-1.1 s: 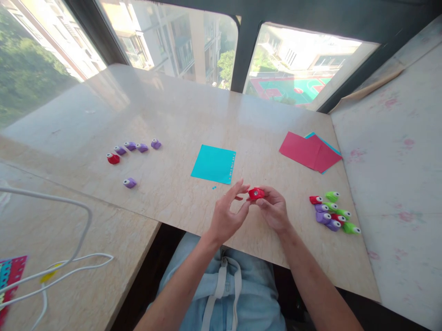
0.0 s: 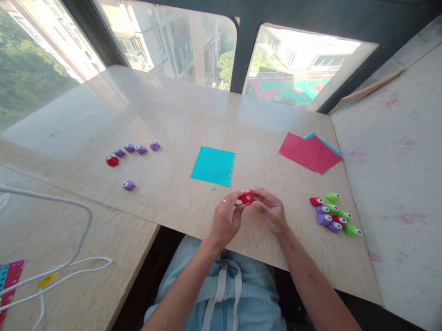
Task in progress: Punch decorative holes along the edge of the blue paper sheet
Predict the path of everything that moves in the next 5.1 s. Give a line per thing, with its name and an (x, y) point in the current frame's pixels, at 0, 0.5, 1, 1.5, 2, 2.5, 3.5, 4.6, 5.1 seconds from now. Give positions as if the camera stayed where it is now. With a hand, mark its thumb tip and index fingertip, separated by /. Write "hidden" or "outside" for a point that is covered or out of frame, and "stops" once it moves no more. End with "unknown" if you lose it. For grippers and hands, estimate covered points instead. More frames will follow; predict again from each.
red craft hole punch: (247, 198) (246, 197) (241, 196) (238, 197) (235, 195) (234, 195) (239, 200) stops
left hand: (244, 204)/(247, 193) (243, 204)/(248, 194) (242, 203)/(241, 192) (237, 201)/(239, 192) (235, 198)/(237, 190) (231, 198)/(236, 190) (238, 205)/(240, 195) (239, 202)/(242, 196) (238, 200)/(242, 194)
right hand: (254, 203)/(251, 191) (249, 199)/(247, 192) (247, 200)/(244, 193) (246, 205)/(242, 198) (245, 213)/(241, 202) (239, 206)/(239, 195) (247, 209)/(245, 197) (244, 202)/(243, 195) (243, 199)/(242, 193)

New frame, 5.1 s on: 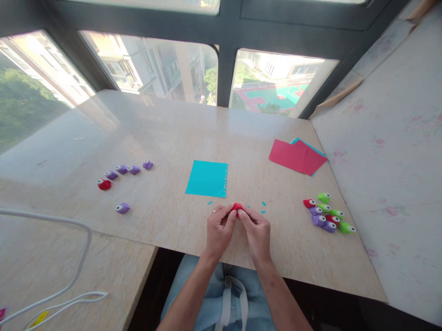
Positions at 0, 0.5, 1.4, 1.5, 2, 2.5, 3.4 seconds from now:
red craft hole punch: (237, 208) (238, 211) (241, 211) (242, 213) (240, 215) (235, 214) (240, 216)
left hand: (235, 211)/(238, 205) (236, 213)/(240, 207) (237, 216)/(241, 209) (237, 216)/(241, 210) (243, 221)/(242, 208) (237, 221)/(235, 201) (241, 225)/(234, 201)
right hand: (240, 210)/(238, 204) (241, 213)/(238, 209) (245, 219)/(245, 209) (244, 220)/(246, 208) (244, 220)/(243, 210) (245, 221)/(242, 211) (246, 217)/(242, 208)

